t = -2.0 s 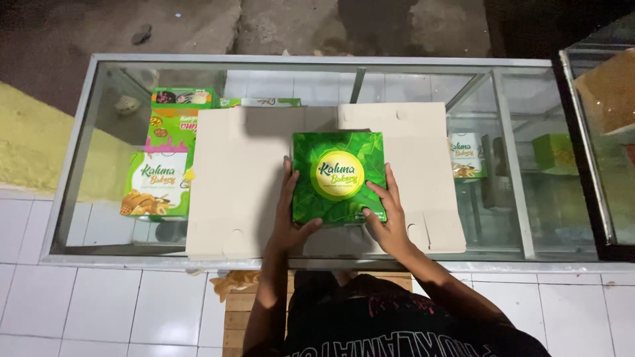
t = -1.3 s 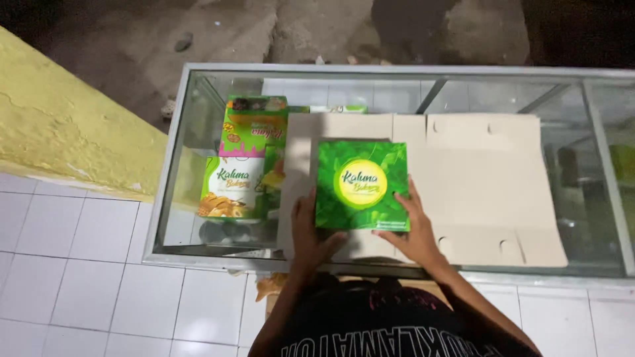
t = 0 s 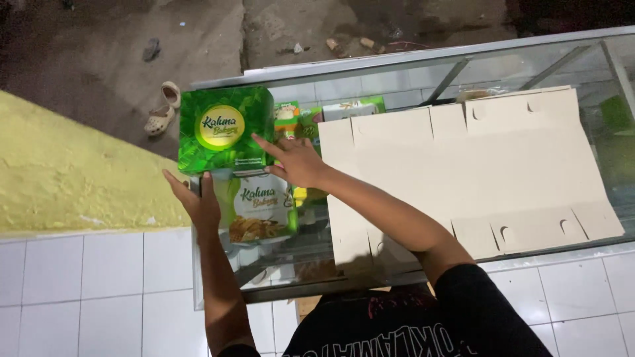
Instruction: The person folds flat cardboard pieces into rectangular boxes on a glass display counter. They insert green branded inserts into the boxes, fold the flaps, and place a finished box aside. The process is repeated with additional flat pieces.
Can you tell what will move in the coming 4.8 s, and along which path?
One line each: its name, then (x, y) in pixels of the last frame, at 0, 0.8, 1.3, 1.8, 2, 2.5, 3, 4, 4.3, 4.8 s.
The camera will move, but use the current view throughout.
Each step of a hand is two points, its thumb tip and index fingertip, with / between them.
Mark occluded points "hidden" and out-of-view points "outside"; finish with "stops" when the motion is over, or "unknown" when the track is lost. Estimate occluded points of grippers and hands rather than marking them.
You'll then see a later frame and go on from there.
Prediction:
flat die-cut cardboard box sheet: (462, 174) (462, 174) (462, 174) (462, 174) (396, 166) (380, 185) (376, 188) (377, 193) (374, 195) (376, 201)
left hand: (208, 176)/(170, 169) (198, 167)/(143, 170) (277, 209)/(252, 198) (299, 217)/(266, 205) (289, 222)/(272, 215) (413, 276)/(415, 235) (423, 255)/(427, 226) (428, 265)/(440, 216) (422, 258)/(427, 217) (455, 245)/(473, 219)
right hand: (268, 171)/(255, 135) (324, 235)/(309, 199) (394, 216)/(382, 186) (458, 180)/(467, 145) (483, 170)/(517, 135) (495, 181)/(517, 155) (493, 193)/(519, 164) (448, 199)/(461, 157) (441, 218)/(447, 175) (455, 185)/(450, 151)

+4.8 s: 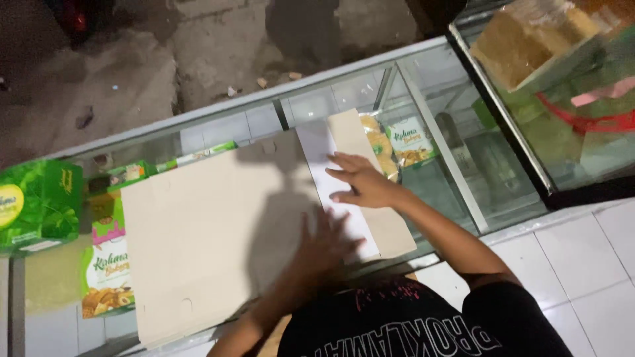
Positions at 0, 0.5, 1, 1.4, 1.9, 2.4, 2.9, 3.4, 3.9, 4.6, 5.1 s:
flat die-cut cardboard box sheet: (258, 228) (259, 223) (241, 223) (245, 221) (241, 224) (211, 220) (229, 212) (254, 212) (264, 208) (267, 195) (245, 184)
left hand: (347, 257)/(357, 230) (367, 253)/(370, 233) (300, 232)/(290, 213) (291, 248)/(273, 212) (286, 237)/(282, 214) (280, 195)/(285, 177) (298, 193)/(299, 187) (381, 214)/(383, 195) (277, 243)/(255, 210) (282, 260)/(278, 215) (270, 243)/(272, 223)
right hand: (335, 201)/(328, 169) (331, 197)/(330, 160) (335, 249)/(340, 183) (384, 205)/(374, 188) (366, 214)/(343, 182) (335, 241)/(315, 194) (292, 195)/(289, 189) (289, 188)/(285, 183) (331, 245)/(325, 236) (374, 267)/(363, 255) (397, 255)/(382, 244)

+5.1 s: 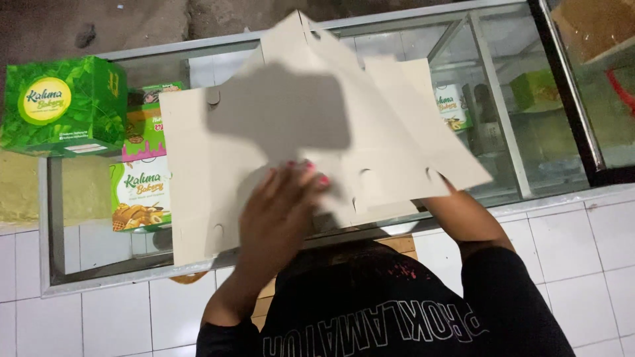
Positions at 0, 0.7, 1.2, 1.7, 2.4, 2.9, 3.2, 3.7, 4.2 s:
flat die-cut cardboard box sheet: (317, 134) (319, 165) (323, 152) (373, 122) (331, 157) (296, 154) (299, 159) (301, 160) (254, 127)
left hand: (315, 203)/(322, 182) (340, 252)/(347, 221) (212, 198)/(171, 184) (252, 191)/(256, 179) (308, 196)/(293, 161) (259, 174)/(266, 160) (252, 185)/(246, 162) (265, 185)/(262, 172) (251, 164)/(264, 146)
right hand: (425, 232)/(409, 219) (451, 228)/(427, 213) (475, 222)/(446, 207) (479, 135)/(449, 126) (497, 151)/(460, 130) (313, 202)/(305, 167) (317, 206)/(307, 168) (329, 176)/(339, 137) (336, 208)/(338, 154)

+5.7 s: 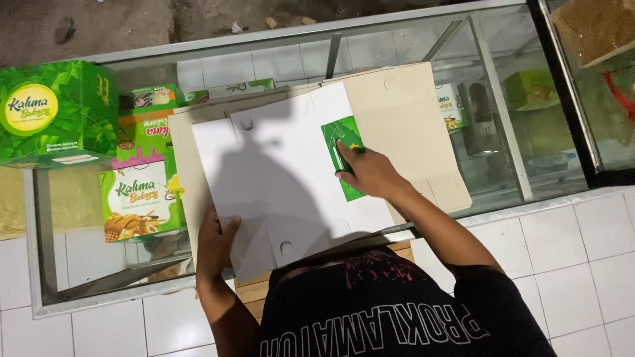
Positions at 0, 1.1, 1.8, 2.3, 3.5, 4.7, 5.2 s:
flat die-cut cardboard box sheet: (293, 178) (300, 173) (346, 100) (311, 133) (308, 172) (285, 179) (275, 180)
left hand: (237, 218)/(231, 201) (259, 191)/(273, 172) (141, 68)/(163, 13) (165, 149)/(148, 125) (187, 217)/(139, 185) (351, 240)/(359, 202) (360, 236)/(362, 193)
right hand: (339, 173)/(341, 139) (389, 161)/(378, 151) (357, 205)/(362, 175) (452, 158)/(449, 137) (423, 147)/(423, 122) (379, 149)/(366, 135) (361, 188)/(372, 148)

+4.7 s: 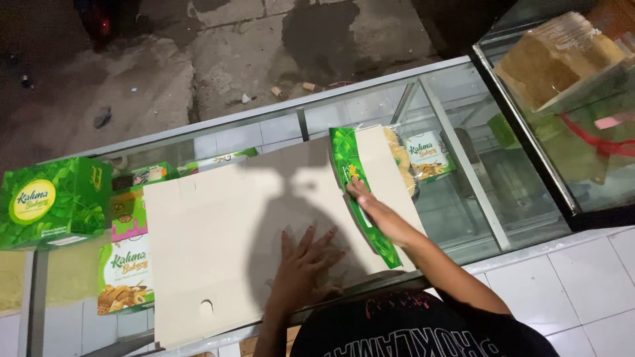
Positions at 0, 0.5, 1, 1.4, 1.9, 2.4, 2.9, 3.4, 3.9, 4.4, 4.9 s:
flat die-cut cardboard box sheet: (273, 236) (263, 239) (267, 237) (272, 237) (272, 237) (268, 242) (267, 244) (263, 239) (278, 235) (281, 233) (277, 222)
left hand: (341, 294)/(345, 254) (353, 288)/(349, 244) (357, 283)/(346, 241) (359, 281)/(353, 242) (360, 282)/(353, 244) (360, 281)/(352, 241) (358, 276)/(350, 241) (355, 272)/(345, 238) (356, 290)/(354, 239) (347, 292)/(351, 247) (347, 276)/(348, 240)
right hand: (360, 200)/(349, 186) (348, 239)/(354, 199) (348, 239)/(353, 203) (375, 230)/(360, 204) (359, 212)/(356, 183) (353, 185)/(346, 171) (344, 185)/(343, 154) (365, 269)/(347, 242) (392, 235)/(386, 219) (411, 235)/(408, 216) (401, 221)/(401, 198)

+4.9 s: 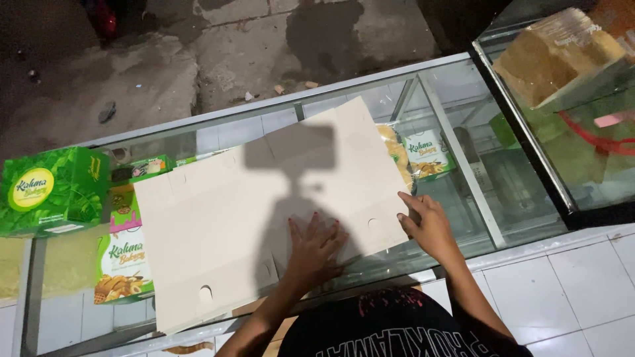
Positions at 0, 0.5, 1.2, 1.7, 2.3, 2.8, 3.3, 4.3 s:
left hand: (343, 271)/(346, 235) (347, 272)/(342, 239) (340, 275)/(341, 245) (337, 270)/(342, 249) (333, 272)/(340, 248) (329, 264)/(335, 245) (310, 233)/(288, 212) (320, 245)/(305, 213)
right hand: (400, 217)/(401, 195) (414, 236)/(399, 206) (402, 198)/(416, 181) (400, 210)/(394, 199) (387, 237)/(381, 209) (376, 251)/(362, 220) (369, 219)/(381, 194) (343, 253)/(337, 217)

